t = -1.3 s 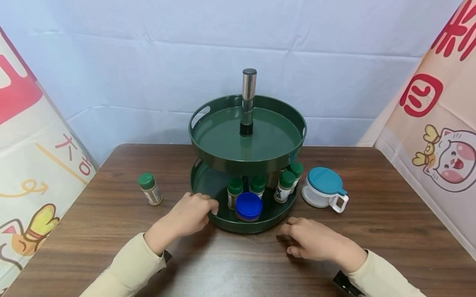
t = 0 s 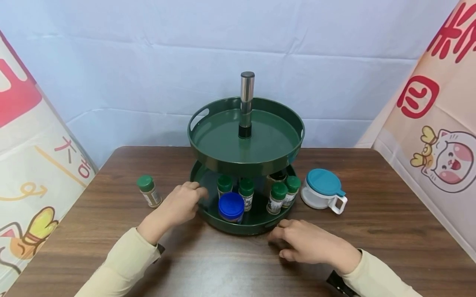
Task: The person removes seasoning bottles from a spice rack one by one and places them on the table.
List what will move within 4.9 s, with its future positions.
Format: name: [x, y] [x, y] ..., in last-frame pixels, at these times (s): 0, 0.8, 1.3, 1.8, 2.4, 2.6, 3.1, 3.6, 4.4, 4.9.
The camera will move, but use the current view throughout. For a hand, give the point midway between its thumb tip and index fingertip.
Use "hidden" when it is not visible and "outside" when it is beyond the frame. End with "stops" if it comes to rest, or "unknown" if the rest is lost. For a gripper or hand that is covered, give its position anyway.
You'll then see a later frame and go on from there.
green-capped spice bottle: [291, 190] [291, 190] [291, 190] [291, 190] [290, 189] [291, 189] [296, 179] [299, 179] [337, 179] [362, 181]
right hand: [280, 248] [301, 226] [307, 201] [301, 185] [295, 183] [295, 184] [302, 173] [306, 171] [344, 172] [370, 174]

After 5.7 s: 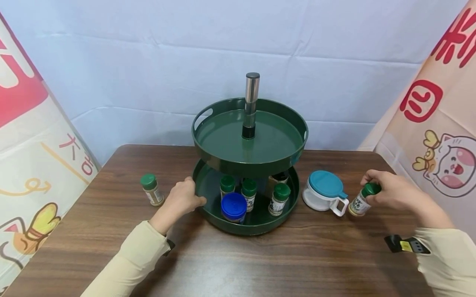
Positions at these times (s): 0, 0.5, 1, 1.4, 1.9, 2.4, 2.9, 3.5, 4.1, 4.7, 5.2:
green-capped spice bottle: [279, 200] [279, 200] [279, 200] [279, 200] [279, 200] [279, 200] [279, 200] [278, 200] [278, 201] [288, 195] [294, 194]
right hand: [368, 193] [362, 199] [361, 198] [358, 197] [343, 195] [318, 197] [292, 197] [281, 196] [280, 196] [292, 187] [301, 190]

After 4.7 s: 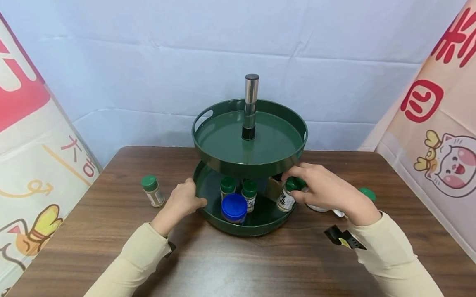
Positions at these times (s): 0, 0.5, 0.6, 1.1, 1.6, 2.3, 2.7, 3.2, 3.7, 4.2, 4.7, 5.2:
green-capped spice bottle: [289, 196] [294, 194] [297, 194] [317, 199] [325, 209] [328, 214] [328, 214] [331, 212] [326, 215] stops
right hand: [293, 188] [302, 190] [305, 191] [324, 195] [332, 204] [331, 209] [332, 208] [335, 203] [329, 196] [315, 181] [299, 180] [288, 174]

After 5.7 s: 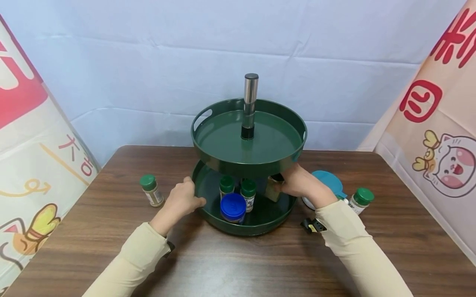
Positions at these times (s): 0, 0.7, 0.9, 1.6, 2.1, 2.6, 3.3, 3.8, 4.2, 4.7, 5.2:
black-lidded square spice jar: [274, 187] [274, 188] [274, 189] [275, 191] [281, 193] [288, 193] [313, 189] [333, 179] [347, 169] [359, 167] [376, 176]
right hand: [278, 167] [276, 170] [276, 176] [280, 181] [283, 184] [290, 184] [315, 179] [336, 170] [351, 160] [366, 158] [383, 168]

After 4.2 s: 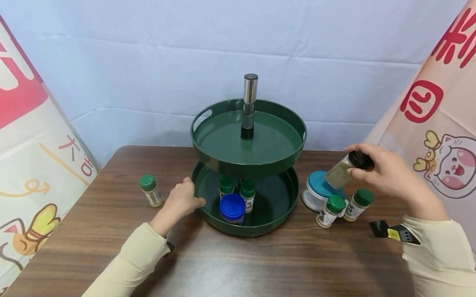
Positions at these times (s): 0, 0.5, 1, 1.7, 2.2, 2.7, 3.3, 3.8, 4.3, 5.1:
black-lidded square spice jar: [347, 170] [357, 168] [377, 176] [379, 201] [374, 207] [372, 207] [379, 207] stops
right hand: [351, 161] [367, 159] [383, 169] [386, 192] [385, 198] [384, 199] [379, 198] [375, 194] [354, 196] [317, 202]

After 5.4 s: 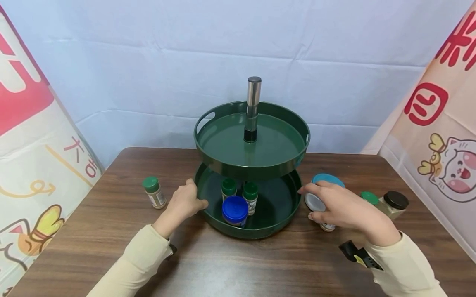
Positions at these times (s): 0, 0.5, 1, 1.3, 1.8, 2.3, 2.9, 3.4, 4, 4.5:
green-capped spice bottle: [251, 199] [251, 199] [251, 199] [251, 199] [250, 200] [251, 200] [258, 200] [262, 200] [283, 198] [303, 199]
right hand: [308, 204] [293, 203] [275, 195] [264, 193] [251, 196] [252, 196] [261, 191] [265, 192] [291, 193] [312, 194]

